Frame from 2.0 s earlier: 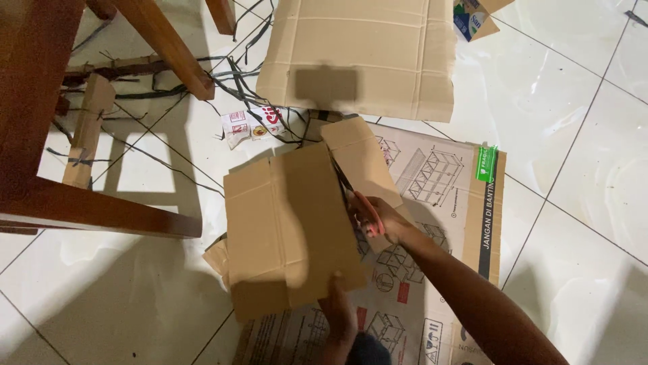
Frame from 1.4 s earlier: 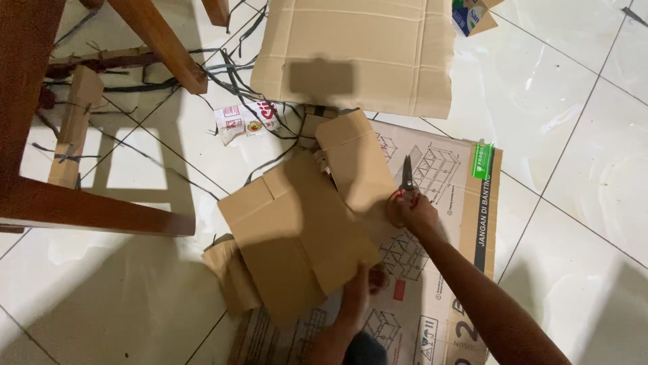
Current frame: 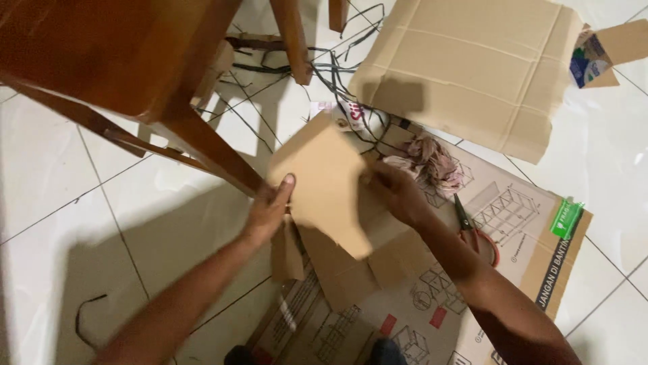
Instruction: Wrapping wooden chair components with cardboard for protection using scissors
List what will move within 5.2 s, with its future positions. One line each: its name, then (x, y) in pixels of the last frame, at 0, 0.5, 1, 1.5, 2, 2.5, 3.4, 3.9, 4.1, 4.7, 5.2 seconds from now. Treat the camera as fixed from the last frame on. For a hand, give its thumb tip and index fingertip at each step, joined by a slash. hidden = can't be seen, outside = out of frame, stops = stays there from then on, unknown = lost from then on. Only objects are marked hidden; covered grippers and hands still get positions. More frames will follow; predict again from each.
small cardboard strip: (324, 188) (235, 218) (200, 225) (178, 221) (231, 234) (216, 220) (208, 199) (208, 192) (210, 195) (208, 195) (228, 196)
wooden chair: (111, 56) (111, 56) (111, 47) (118, 47) (161, 60) (173, 69) stops
left hand: (291, 178)/(292, 181) (196, 220)/(196, 222) (196, 186)/(200, 170) (208, 182)/(207, 165) (249, 197)/(252, 177) (166, 221)/(150, 206) (222, 226)/(193, 182) (215, 225)/(192, 176) (213, 230)/(197, 175) (208, 177)/(203, 164) (205, 189)/(206, 187)
right hand: (368, 181)/(364, 173) (262, 196)/(265, 174) (143, 137)/(182, 100) (193, 143)/(206, 124) (266, 149)/(271, 131) (274, 199)/(294, 178) (266, 176)/(253, 156) (247, 192)/(234, 171) (237, 213)/(220, 176) (231, 214)/(218, 168) (342, 218)/(345, 207)

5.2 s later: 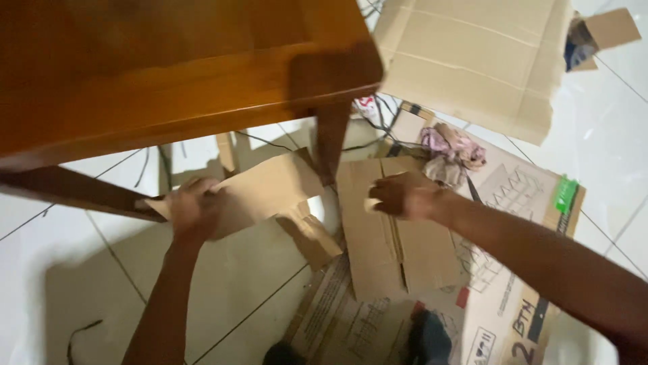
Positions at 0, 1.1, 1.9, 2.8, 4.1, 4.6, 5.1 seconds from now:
red-handled scissors: (476, 196) (476, 210) (451, 187) (441, 206) (434, 200) (424, 207) (422, 200)
small cardboard strip: (248, 195) (394, 215) (409, 207) (391, 125) (403, 128) (403, 125) (406, 131)
left hand: (222, 189)/(220, 186) (375, 192)/(374, 190) (409, 192)/(418, 163) (391, 146)/(398, 156) (400, 141)/(404, 149) (398, 144)/(405, 155) (404, 149)/(404, 150)
right hand: (371, 207)/(372, 197) (467, 227)/(465, 225) (424, 196)/(433, 193) (426, 216)/(418, 207) (423, 202)/(413, 211) (419, 208)/(402, 211) (422, 197)/(403, 201)

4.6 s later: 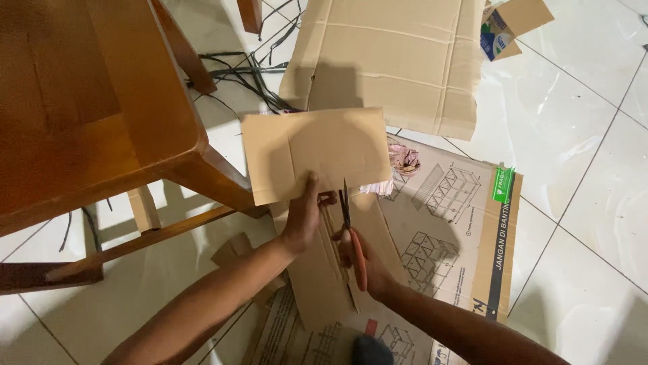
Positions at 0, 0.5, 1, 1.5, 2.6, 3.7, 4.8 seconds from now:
red-handled scissors: (351, 235) (350, 226) (350, 232) (345, 274) (343, 323) (314, 312) (314, 312)
small cardboard strip: (317, 155) (323, 159) (323, 166) (300, 157) (291, 338) (154, 258) (165, 240)
left hand: (313, 176)/(327, 183) (321, 179)/(328, 177) (317, 189)/(322, 185) (301, 177)/(317, 185) (273, 341)/(287, 292) (159, 290)/(115, 240) (143, 244)/(140, 246)
right hand: (345, 237)/(334, 241) (348, 224)/(333, 230) (343, 237)/(338, 244) (346, 283)/(350, 282) (286, 320)/(289, 316) (190, 225)/(183, 215) (204, 226)/(206, 225)

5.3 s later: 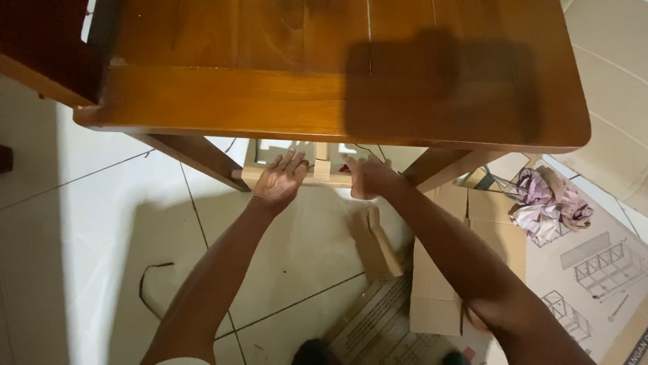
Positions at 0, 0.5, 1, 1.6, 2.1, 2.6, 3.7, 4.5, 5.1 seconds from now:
left hand: (300, 176)/(305, 168) (296, 178)/(303, 152) (295, 184)/(294, 167) (296, 181)/(295, 167) (299, 173)/(295, 168) (306, 175)/(303, 169) (303, 176)/(300, 170) (302, 178)/(300, 163) (311, 180)/(304, 166)
right hand: (355, 191)/(343, 159) (351, 190)/(354, 174) (338, 190)/(349, 169) (318, 199)/(330, 171) (324, 189)/(334, 171) (322, 191)/(332, 168) (337, 178)/(340, 175) (324, 187)/(332, 169) (327, 187)/(337, 174)

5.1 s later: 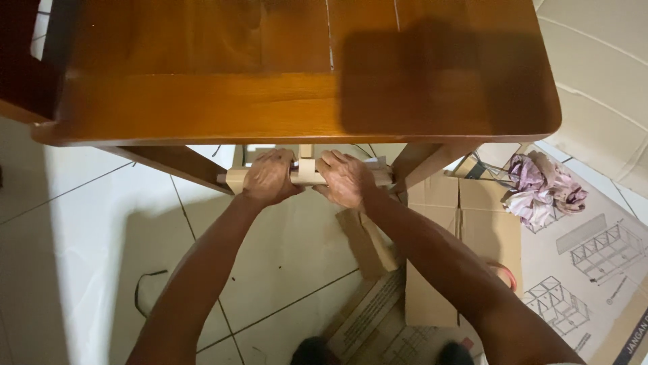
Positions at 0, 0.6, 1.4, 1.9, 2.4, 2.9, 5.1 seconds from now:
left hand: (300, 182)/(292, 167) (301, 179)/(291, 174) (291, 178)/(289, 173) (293, 185)/(290, 176) (292, 180)/(290, 173) (287, 179)/(287, 169) (292, 188)/(289, 174)
right hand: (315, 187)/(324, 174) (327, 188)/(337, 170) (338, 188)/(344, 176) (344, 182)/(344, 176) (346, 181)/(345, 176) (344, 151)/(345, 151) (347, 225)/(347, 211)

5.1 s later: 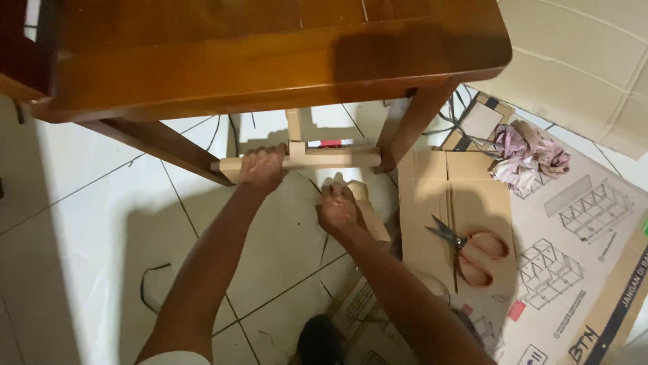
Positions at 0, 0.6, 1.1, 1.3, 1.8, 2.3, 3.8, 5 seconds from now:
black string: (325, 241) (310, 243) (278, 216) (280, 247) (286, 233) (290, 228) (323, 223) (332, 226)
left hand: (285, 171)/(280, 157) (289, 169)/(281, 157) (306, 181)/(296, 143) (337, 178)/(346, 143) (343, 168)/(344, 154) (355, 148)/(355, 145) (364, 164)/(361, 162) (361, 159)/(362, 158)
right hand: (340, 204)/(340, 190) (354, 166)/(354, 175) (344, 146)/(351, 153) (345, 149)/(351, 156) (346, 156)/(352, 162) (354, 155)/(360, 165) (357, 164)/(359, 161) (359, 180)/(352, 174)

